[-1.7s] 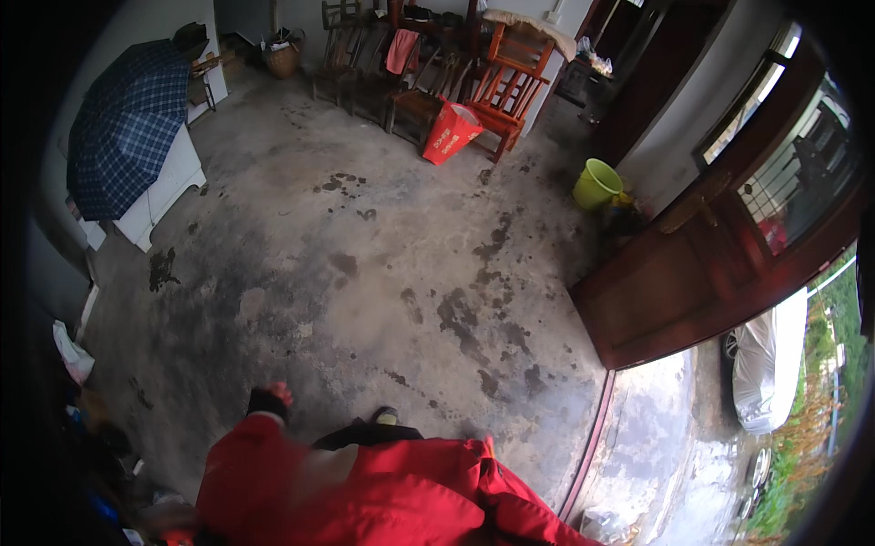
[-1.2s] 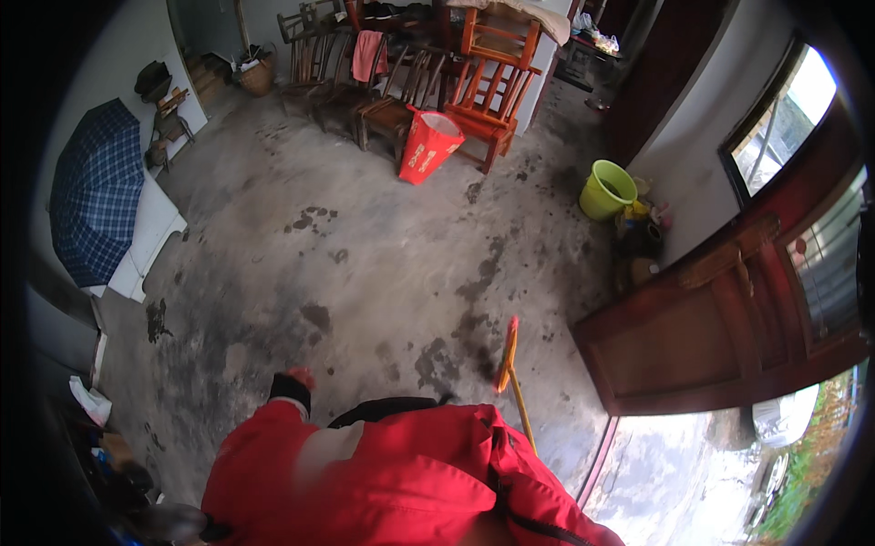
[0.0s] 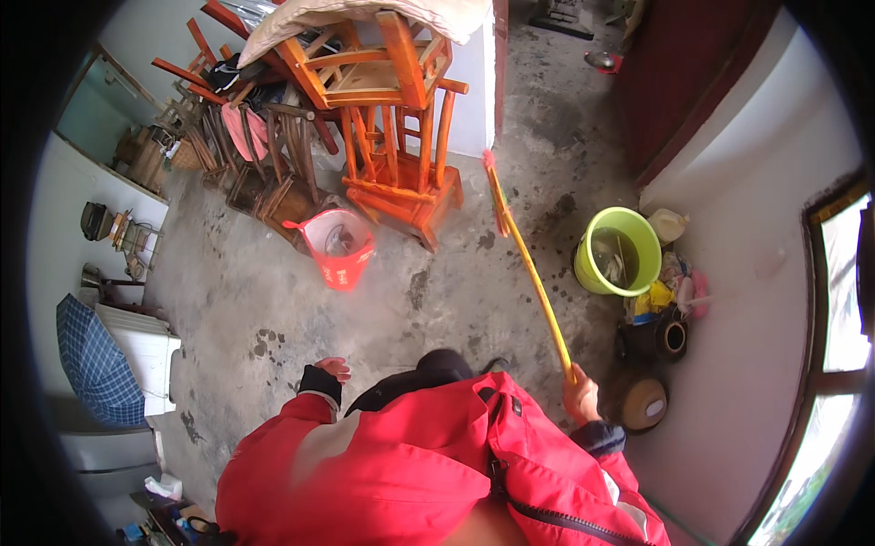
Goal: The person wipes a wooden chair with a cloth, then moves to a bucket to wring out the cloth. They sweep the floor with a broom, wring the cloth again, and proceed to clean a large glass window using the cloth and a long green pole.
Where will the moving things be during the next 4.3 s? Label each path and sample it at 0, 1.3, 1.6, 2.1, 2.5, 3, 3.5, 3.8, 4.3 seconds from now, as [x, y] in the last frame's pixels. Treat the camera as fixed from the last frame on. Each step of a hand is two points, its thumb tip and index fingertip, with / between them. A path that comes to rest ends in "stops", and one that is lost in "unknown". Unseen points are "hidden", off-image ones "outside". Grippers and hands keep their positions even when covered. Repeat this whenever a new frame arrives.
yellow-handled broom: [541, 298] [520, 144] [499, 136] [484, 133] [490, 141] [470, 146] [467, 145] [472, 146] [479, 145]
left hand: [335, 359]/[341, 360] [463, 216]/[464, 222] [454, 219]/[454, 225] [452, 228]/[452, 236] [445, 242]/[447, 250] [442, 235]/[443, 245] [442, 236]/[444, 244] stops
right hand: [568, 383]/[574, 366] [567, 167]/[560, 159] [525, 152]/[518, 143] [531, 159]/[525, 148] [541, 169]/[534, 156] [499, 166]/[492, 155] [500, 167]/[492, 157] [507, 169]/[501, 160] [515, 166]/[508, 156]

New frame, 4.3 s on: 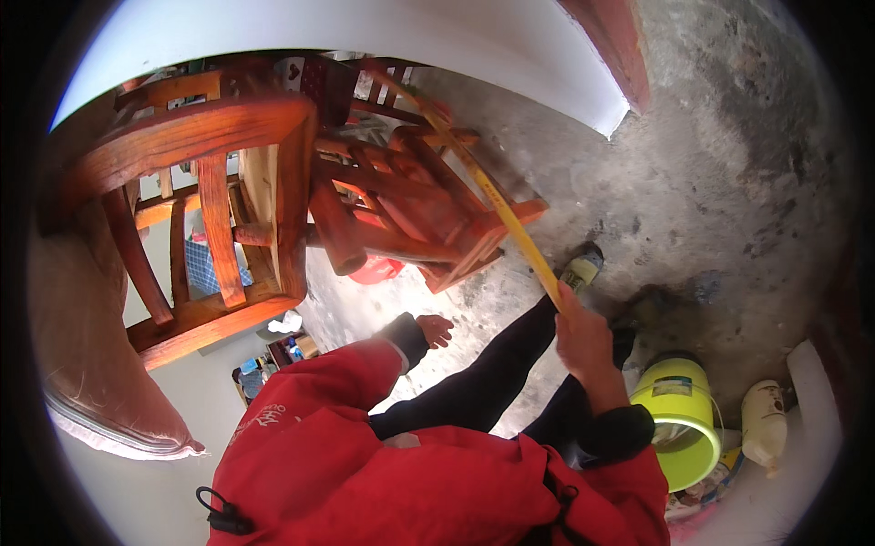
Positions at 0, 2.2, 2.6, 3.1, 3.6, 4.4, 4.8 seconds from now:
yellow-handled broom: [517, 229] [508, 259] [454, 244] [486, 249] [462, 230] [477, 244] [503, 226]
left hand: [449, 324]/[453, 326] [515, 224]/[519, 226] [448, 186]/[458, 176] [485, 189]/[492, 188] [456, 188]/[464, 185] [468, 172]/[470, 177] [496, 150]/[500, 159]
right hand: [560, 319]/[563, 283] [520, 334]/[530, 291] [449, 292]/[455, 248] [484, 297]/[500, 253] [463, 280]/[468, 245] [482, 354]/[487, 310] [527, 328]/[530, 303]

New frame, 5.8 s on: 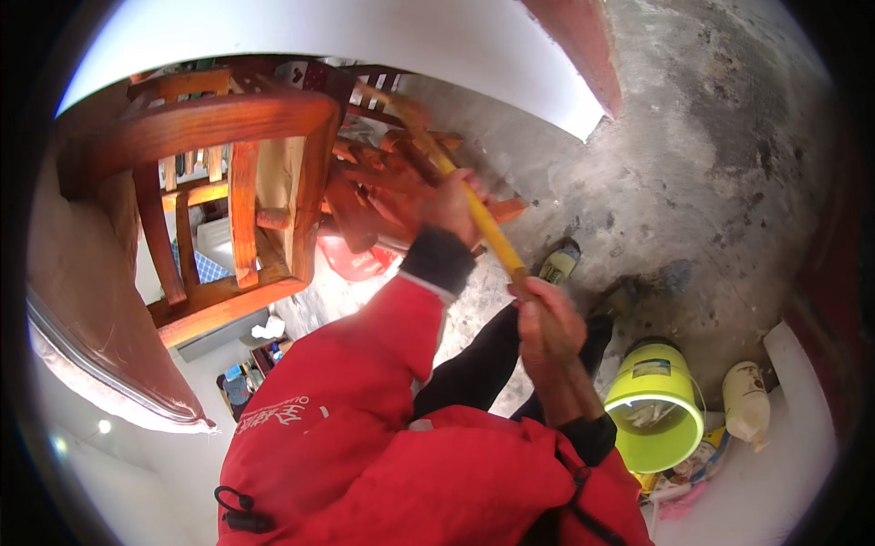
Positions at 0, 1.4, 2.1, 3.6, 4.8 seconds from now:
yellow-handled broom: [487, 225] [493, 246] [488, 253] [480, 220] [473, 252]
left hand: [466, 168]/[469, 175] [481, 205]/[485, 209] [486, 218]/[491, 221] [469, 167]/[473, 173] [464, 211]/[470, 216]
right hand: [522, 303]/[526, 284] [537, 343]/[539, 321] [521, 375]/[524, 358] [506, 310]/[509, 288] [506, 349]/[502, 332]

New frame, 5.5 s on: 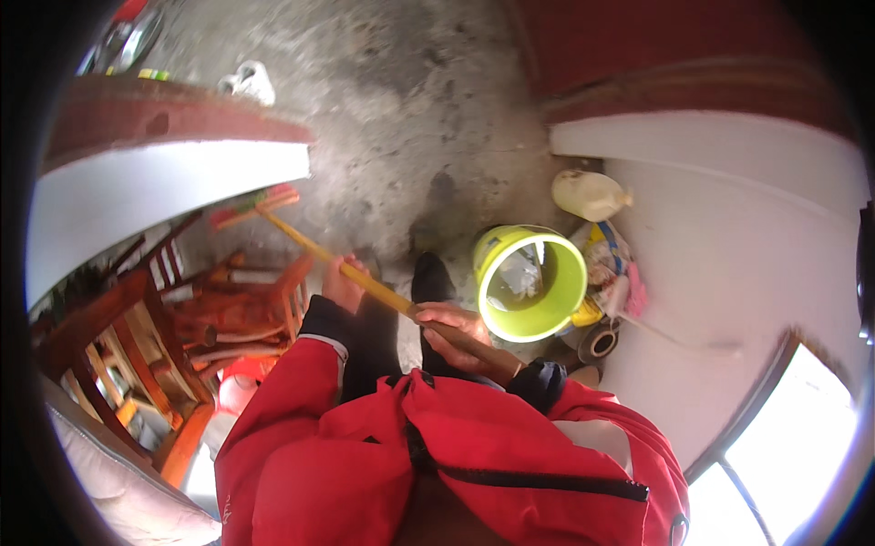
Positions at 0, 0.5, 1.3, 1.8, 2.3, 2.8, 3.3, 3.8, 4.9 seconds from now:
yellow-handled broom: [362, 280] [427, 331] [493, 443] [548, 464] [578, 440] [583, 428] [582, 434] [570, 444] [570, 444]
left hand: [339, 254]/[348, 257] [440, 335]/[437, 348] [501, 432]/[490, 429] [503, 395]/[496, 394] [483, 416]/[479, 412] [423, 450]/[424, 447] [426, 431]/[427, 427] [528, 263]/[545, 252] [504, 296]/[501, 302]
right hand: [427, 332]/[421, 318] [495, 455]/[497, 443] [527, 529]/[526, 525] [576, 523]/[571, 520] [617, 487]/[615, 487] [626, 471]/[627, 473] [628, 472]/[633, 481] [607, 406]/[616, 395] [510, 305]/[510, 303]

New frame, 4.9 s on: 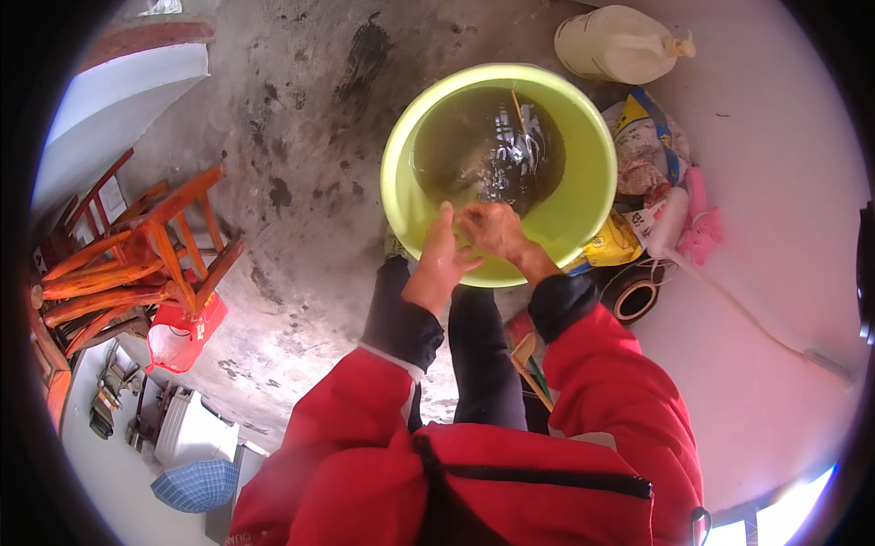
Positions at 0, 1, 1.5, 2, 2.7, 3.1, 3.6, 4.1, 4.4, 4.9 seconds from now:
grey-white cloth: [485, 167] [460, 152] [460, 218] [450, 211] [458, 189] [431, 239] [461, 365] [467, 299] [513, 247] [462, 249]
left hand: [451, 206]/[456, 217] [440, 178]/[421, 183] [442, 184]/[457, 179] [425, 186]/[453, 179] [435, 169]/[461, 172] [407, 191]/[442, 184] [505, 300]/[532, 327] [420, 183]/[470, 185] [431, 205]/[472, 200] [411, 184]/[452, 176]
right hand: [462, 222]/[465, 220] [472, 186]/[480, 173] [456, 181]/[465, 168] [453, 209]/[450, 179] [472, 193]/[479, 166] [403, 320]/[456, 244] [580, 321]/[596, 255] [486, 446]/[538, 435] [532, 370]/[582, 346] [476, 395]/[514, 376]

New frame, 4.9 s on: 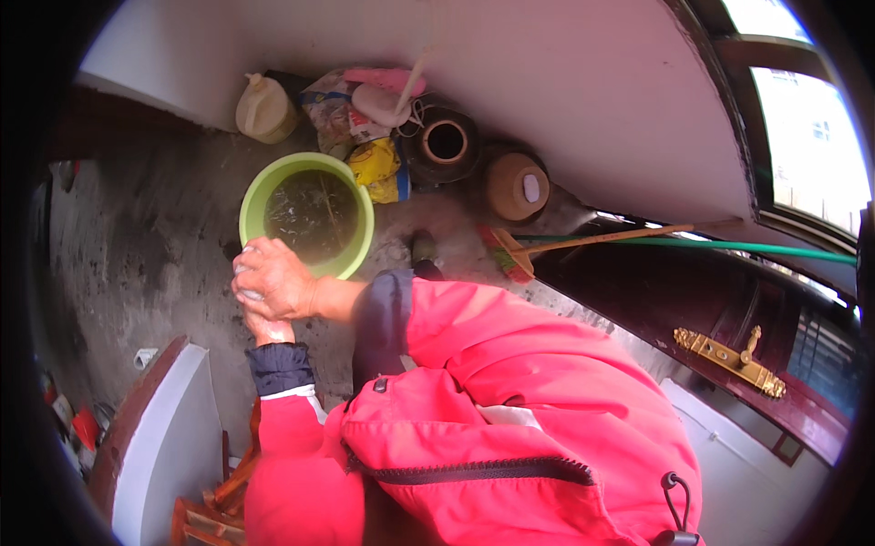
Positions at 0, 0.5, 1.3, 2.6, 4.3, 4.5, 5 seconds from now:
grey-white cloth: [250, 280] [249, 257] [226, 296] [392, 293] [727, 342] [734, 314] [750, 247]
long green pole: [711, 244] [711, 244] [717, 241] [663, 492] [726, 346] [743, 325] [772, 257]
left hand: [242, 283]/[254, 264] [232, 250]/[235, 234] [200, 272]/[226, 261] [387, 281]/[398, 284] [729, 343]/[725, 338] [738, 316]/[733, 306] [752, 244]/[752, 238]
right hand: [246, 304]/[242, 291] [364, 252]/[365, 216] [720, 235]/[720, 237] [699, 516]/[704, 504] [736, 355]/[734, 353] [757, 331]/[756, 328] [788, 263]/[785, 258]

